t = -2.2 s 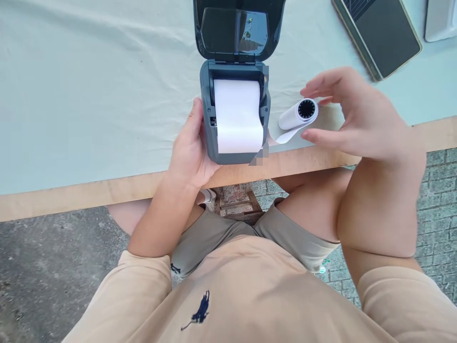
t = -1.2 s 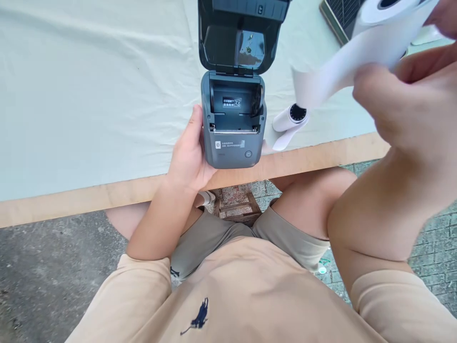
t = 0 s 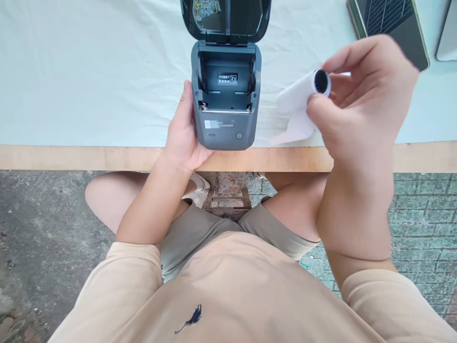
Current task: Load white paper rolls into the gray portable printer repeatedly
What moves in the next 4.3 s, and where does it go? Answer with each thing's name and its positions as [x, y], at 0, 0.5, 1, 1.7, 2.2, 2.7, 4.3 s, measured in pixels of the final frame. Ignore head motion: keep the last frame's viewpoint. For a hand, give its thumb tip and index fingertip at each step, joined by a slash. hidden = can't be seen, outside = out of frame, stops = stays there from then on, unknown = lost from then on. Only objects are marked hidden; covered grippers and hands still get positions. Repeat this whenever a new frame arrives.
gray portable printer: [226, 95] [225, 98] [229, 110] [220, 96] [211, 95] [224, 98] [235, 104]
white paper roll with wide black core: [303, 92] hidden hidden [215, 76] [211, 83] [235, 94] [246, 95]
left hand: [189, 73]/[231, 70] [191, 73]/[244, 74] [201, 78]/[230, 78] [185, 77]/[219, 70] [184, 79]/[219, 75] [221, 116]/[224, 89] [205, 78]/[231, 82]

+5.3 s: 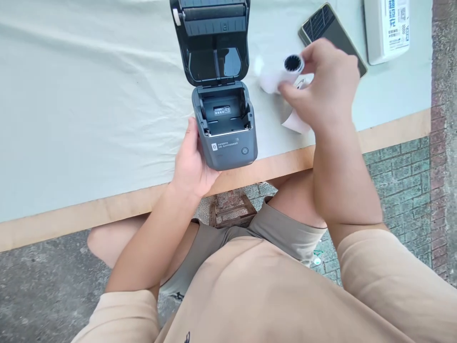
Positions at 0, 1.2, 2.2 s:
gray portable printer: [225, 125] [233, 129] [235, 130]
white paper roll with small core: [300, 95] [237, 117] [236, 119]
left hand: [192, 108]/[225, 109] [198, 109]/[225, 111] [237, 146]/[226, 120]

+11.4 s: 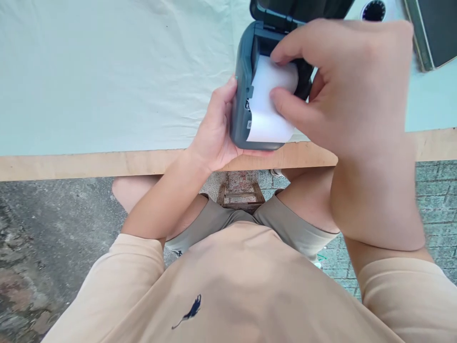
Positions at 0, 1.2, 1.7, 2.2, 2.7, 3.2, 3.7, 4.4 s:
gray portable printer: [266, 91] [258, 75] [262, 79] [259, 85] [261, 82] [260, 78] [273, 86] [269, 86]
white paper roll with small core: [276, 84] hidden hidden hidden hidden [413, 22] stops
white paper roll with wide black core: [371, 13] [371, 13] [350, 38] hidden [248, 64] [244, 53] [275, 74] [267, 122]
left hand: [242, 69]/[279, 90] [231, 56]/[273, 75] [227, 58]/[273, 75] [233, 63]/[272, 84] [225, 67]/[270, 85] [223, 64]/[266, 77] [263, 115]/[260, 77] [234, 65]/[279, 74]

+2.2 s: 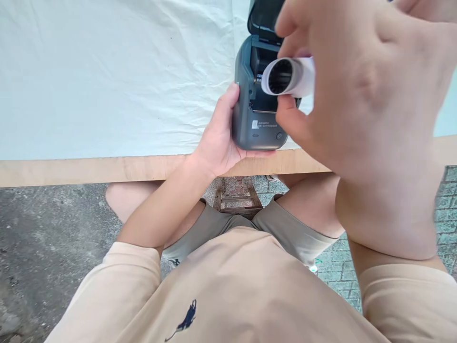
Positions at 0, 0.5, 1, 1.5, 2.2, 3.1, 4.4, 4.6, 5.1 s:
gray portable printer: [261, 97] [263, 95] [262, 91] [274, 99] [271, 99] [271, 96] [262, 90] stops
white paper roll with small core: hidden hidden [397, 53] [397, 53] [397, 53] [397, 53] [397, 53] [397, 53] [412, 55]
white paper roll with wide black core: hidden [258, 82] [258, 75] [279, 90] [272, 132] [276, 87] [331, 81] stops
left hand: [238, 77]/[274, 97] [230, 80]/[271, 97] [228, 77]/[268, 90] [266, 125]/[261, 89] [239, 79]/[281, 88] [236, 77]/[279, 95] [220, 66]/[265, 81] [216, 68]/[262, 80] [223, 65]/[263, 82]
right hand: [297, 72]/[265, 21] [302, 100]/[276, 41] [267, 132]/[260, 132] unknown

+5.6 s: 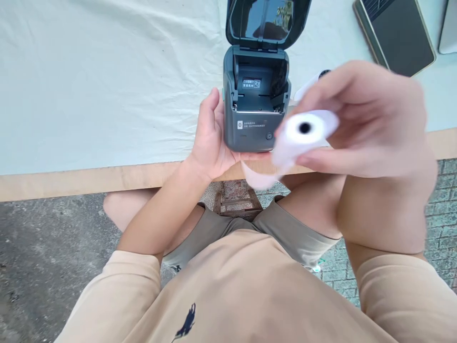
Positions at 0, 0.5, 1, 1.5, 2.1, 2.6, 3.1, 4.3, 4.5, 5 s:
white paper roll with small core: [303, 135] [258, 95] [263, 93] [262, 136] [260, 135] [253, 137] [264, 96] [389, 56] [369, 65] [369, 65]
left hand: [219, 82]/[261, 90] [231, 86]/[267, 100] [261, 124]/[260, 94] [253, 112]/[259, 95] [233, 91]/[266, 105] [224, 85]/[264, 107] [229, 89]/[267, 108] [223, 81]/[265, 96] stops
right hand: [283, 120]/[286, 89] [266, 109]/[259, 82] [331, 64]/[332, 4] [271, 104]/[273, 83] [273, 107]/[271, 83] [266, 129]/[270, 71] [274, 104]/[269, 92] [351, 85]/[371, 56] [346, 88]/[381, 41] [316, 109]/[317, 94]

